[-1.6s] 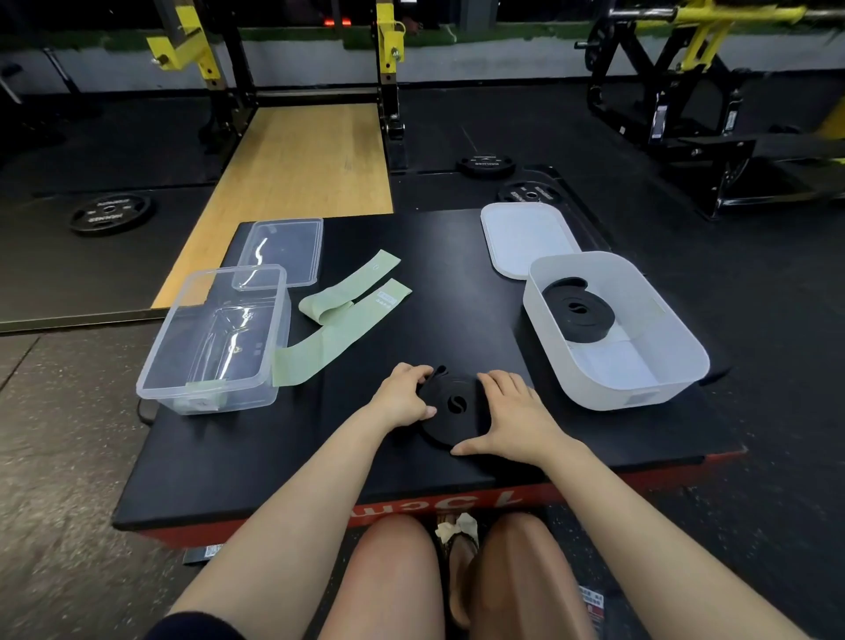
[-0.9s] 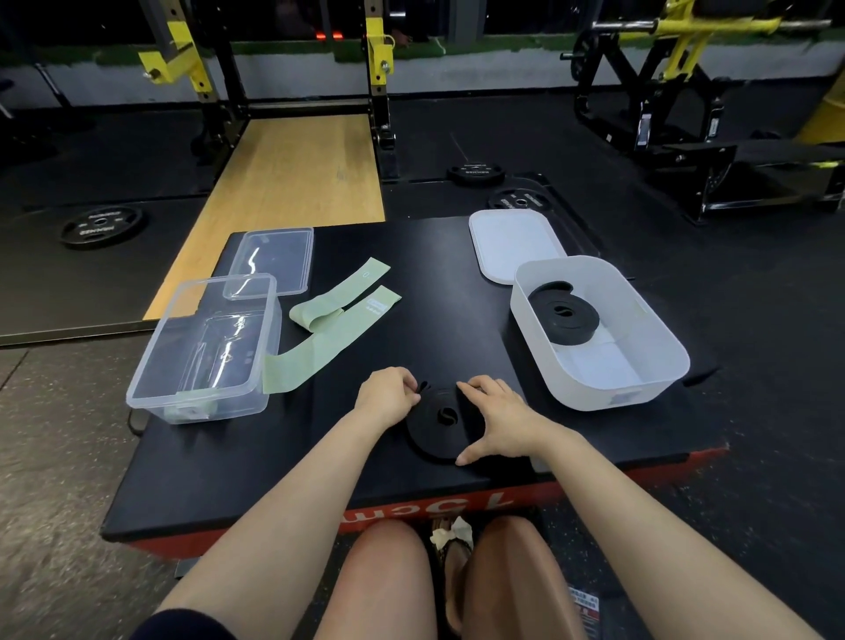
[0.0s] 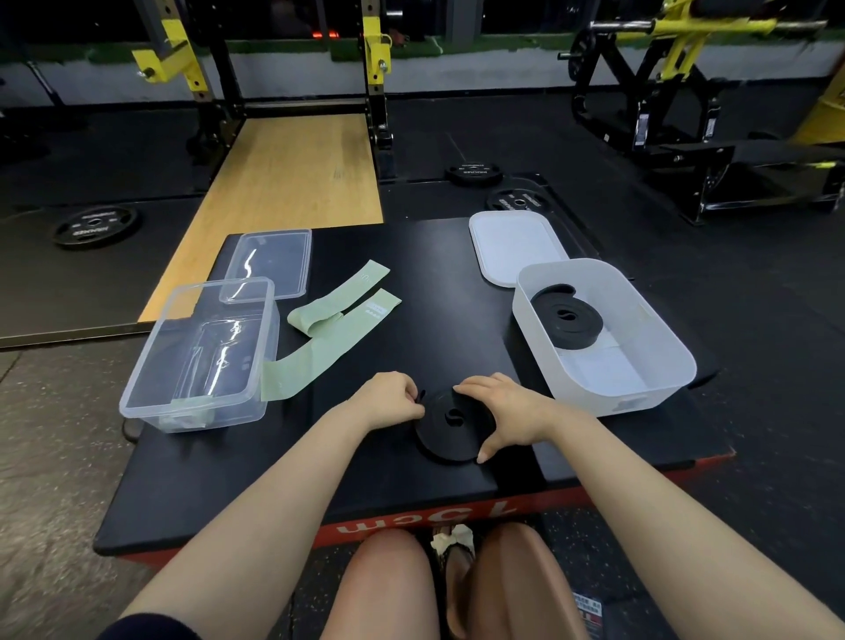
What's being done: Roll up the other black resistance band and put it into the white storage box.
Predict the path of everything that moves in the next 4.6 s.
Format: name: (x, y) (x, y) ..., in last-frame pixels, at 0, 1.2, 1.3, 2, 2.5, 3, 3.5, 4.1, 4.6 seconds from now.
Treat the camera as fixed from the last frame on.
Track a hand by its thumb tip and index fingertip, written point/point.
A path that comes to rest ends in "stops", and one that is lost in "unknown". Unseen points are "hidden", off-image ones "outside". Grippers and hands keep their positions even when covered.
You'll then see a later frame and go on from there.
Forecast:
coiled black resistance band: (453, 422) (456, 407) (457, 399) (564, 316) (610, 339) (594, 368) (593, 375) (595, 375) (590, 369)
left hand: (416, 408)/(416, 404) (425, 387)/(428, 365) (427, 379)/(430, 356) (527, 296)/(537, 288) (578, 314)/(581, 314) (575, 341)/(589, 340) (577, 346)/(586, 350) (568, 344)/(572, 346) (566, 337)/(570, 334)
right hand: (473, 457)/(453, 380) (454, 446)/(469, 368) (456, 439)/(471, 359) (563, 355)/(572, 290) (609, 376)/(616, 326) (600, 400)/(610, 355) (596, 404)/(608, 365) (594, 403)/(604, 360) (591, 398)/(602, 365)

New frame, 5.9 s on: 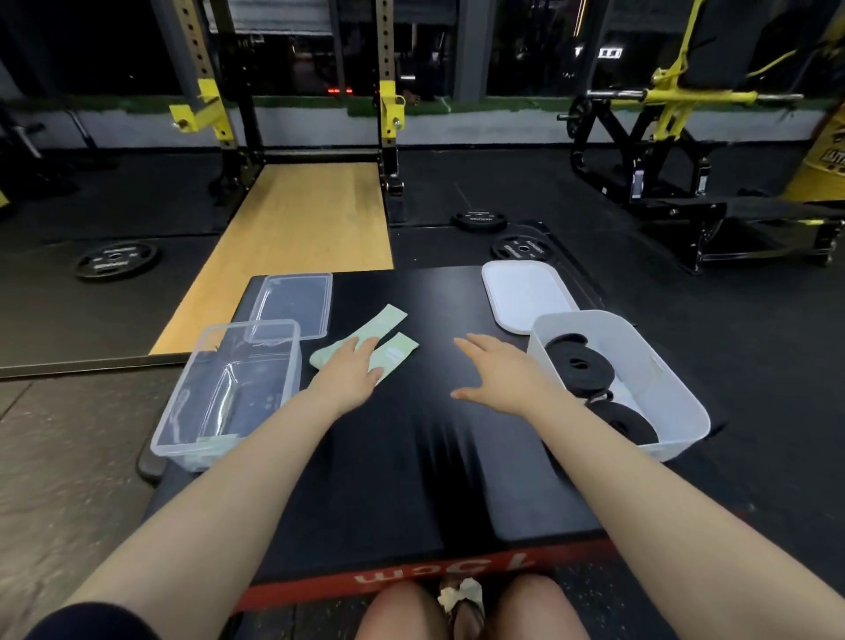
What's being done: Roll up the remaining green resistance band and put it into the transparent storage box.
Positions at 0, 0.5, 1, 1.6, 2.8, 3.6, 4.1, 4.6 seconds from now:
light green resistance band: (382, 362) (353, 377) (353, 402) (409, 405) (413, 412) (416, 416) (420, 424) (419, 429)
left hand: (379, 366)/(375, 335) (329, 415)/(333, 395) (349, 412)/(327, 395) (396, 411)/(398, 404) (408, 430)/(405, 403) (438, 488)/(432, 471) (423, 486)/(428, 485) (422, 488)/(422, 491)
right hand: (449, 390)/(455, 331) (384, 394)/(391, 357) (384, 418)/(393, 388) (417, 411)/(423, 413) (421, 451)/(423, 416) (443, 477)/(437, 470) (441, 482)/(440, 482) (442, 485)/(443, 488)

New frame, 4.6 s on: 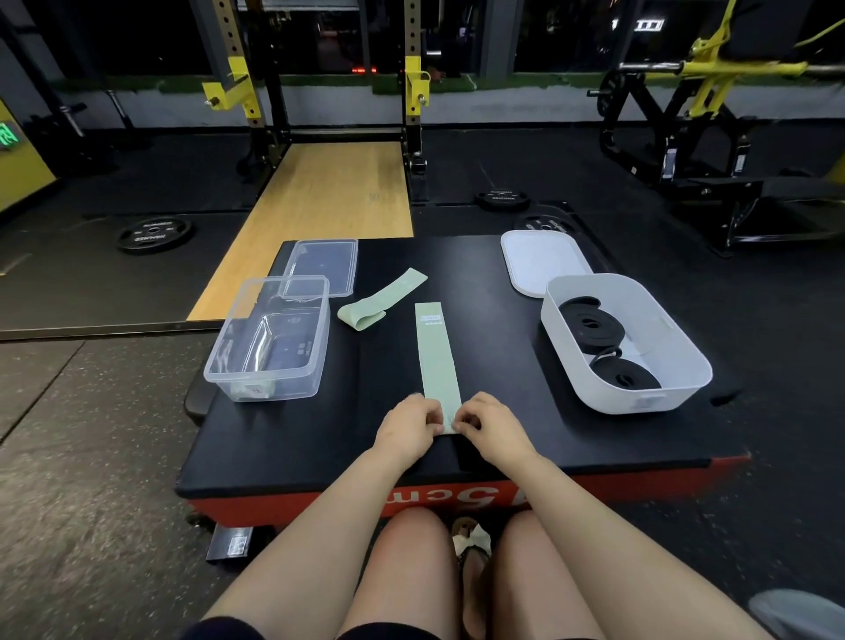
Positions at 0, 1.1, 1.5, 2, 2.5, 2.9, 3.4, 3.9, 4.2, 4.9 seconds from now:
left hand: (438, 423)/(438, 425) (437, 419)/(438, 422) (435, 414)/(438, 419) (432, 410)/(439, 415) (434, 411)/(443, 411) (439, 406)/(442, 410) (446, 413)/(439, 414) (444, 407)/(443, 403) (443, 401)/(440, 406) (442, 390)/(439, 394)
right hand: (456, 422)/(457, 425) (454, 419)/(454, 416) (457, 417)/(454, 418) (455, 411)/(456, 412) (453, 417)/(455, 412) (453, 413)/(452, 411) (449, 411)/(449, 406) (449, 401)/(448, 406) (449, 399)/(448, 402) (447, 403)/(445, 397)

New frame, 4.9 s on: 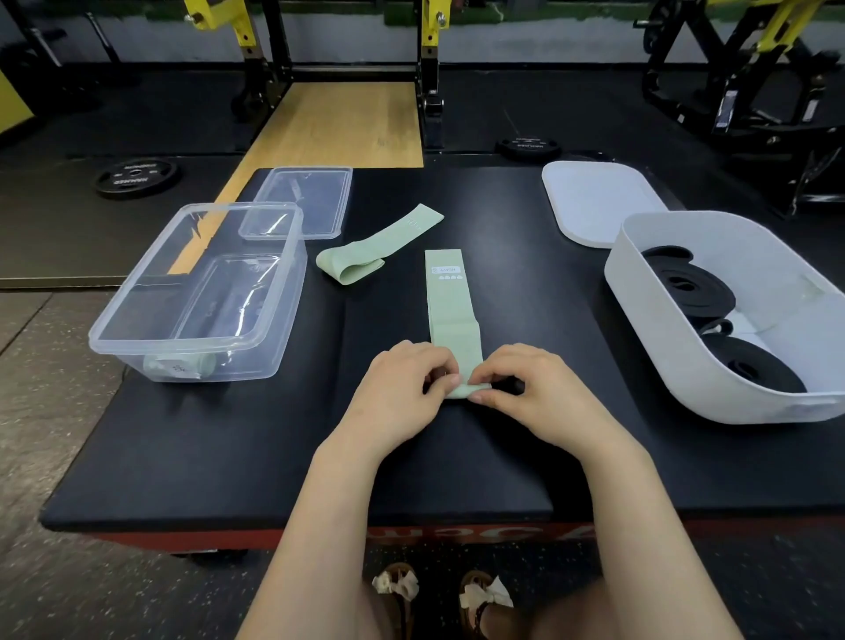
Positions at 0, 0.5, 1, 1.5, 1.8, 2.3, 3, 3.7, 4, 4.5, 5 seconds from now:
left hand: (462, 375)/(457, 381) (464, 388)/(459, 381) (459, 358)/(456, 358) (459, 388)/(451, 376) (459, 367)/(454, 363) (455, 395)/(453, 361) (450, 359)/(448, 361) (452, 374)/(440, 356) (455, 379)/(448, 348) (447, 350)/(447, 352) (459, 368)/(452, 339)
right hand: (469, 395)/(467, 385) (466, 389)/(464, 389) (464, 392)/(464, 374) (458, 386)/(458, 378) (464, 389)/(462, 366) (469, 381)/(459, 367) (474, 378)/(469, 360) (472, 375)/(466, 343) (474, 368)/(462, 349) (470, 362)/(465, 342) (470, 359)/(459, 339)

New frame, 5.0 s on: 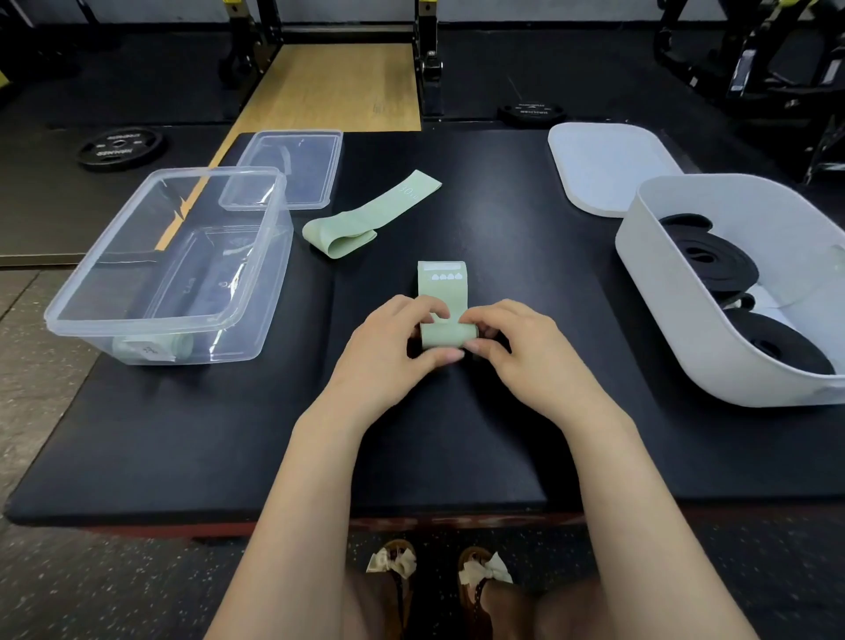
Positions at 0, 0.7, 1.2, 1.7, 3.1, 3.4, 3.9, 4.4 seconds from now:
light green resistance band: (446, 314) (451, 324) (450, 336) (449, 329) (445, 334) (445, 331) (444, 330) (437, 337)
left hand: (456, 348)/(449, 316) (445, 334)/(447, 327) (448, 373)/(445, 332) (438, 330)/(444, 316) (440, 345)/(434, 320) (439, 334)/(432, 318) (437, 341)/(436, 306) (433, 354)/(429, 317)
right hand: (469, 338)/(456, 316) (461, 357)/(458, 328) (463, 356)/(455, 338) (460, 352)/(455, 320) (459, 341)/(455, 319) (456, 337)/(458, 295) (457, 340)/(453, 315) (450, 353)/(445, 321)

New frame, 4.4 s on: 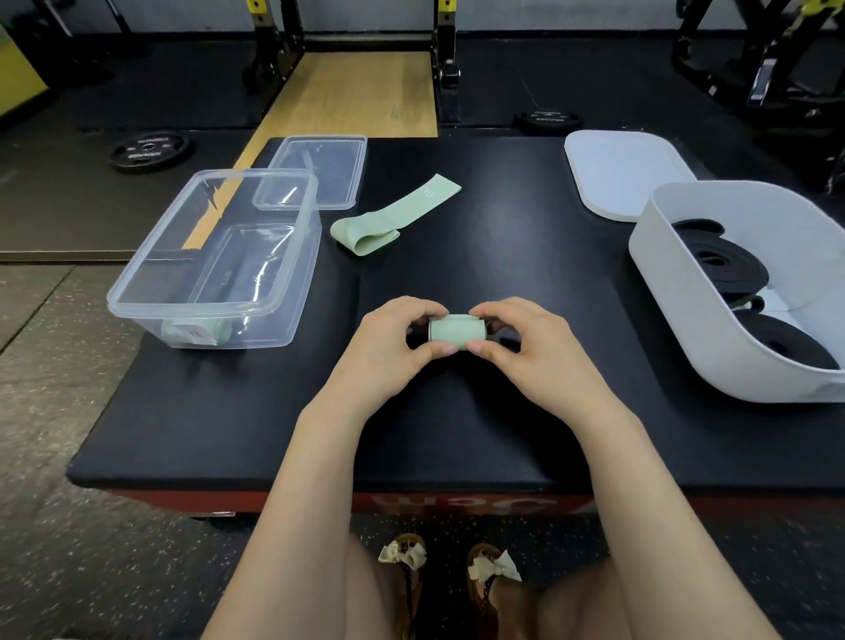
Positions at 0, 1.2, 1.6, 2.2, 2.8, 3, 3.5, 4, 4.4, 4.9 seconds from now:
light green resistance band: (457, 330) (247, 256) (249, 290) (270, 310) (274, 330) (275, 331) (281, 333) stops
left hand: (453, 344)/(450, 310) (213, 273)/(221, 231) (214, 299)/(235, 277) (235, 304)/(262, 293) (232, 311)/(264, 308) (241, 312)/(266, 308) (249, 307)/(270, 294) (297, 189)/(301, 189) (343, 198)/(362, 195) (344, 210)/(357, 206)
right hand: (469, 344)/(464, 315) (236, 260)/(242, 234) (231, 287)/(243, 273) (269, 292)/(265, 277) (272, 286)/(261, 283) (247, 296)/(261, 280) (253, 256)/(264, 240) (359, 235)/(369, 237) (380, 222)/(380, 234) (374, 237)/(376, 234)

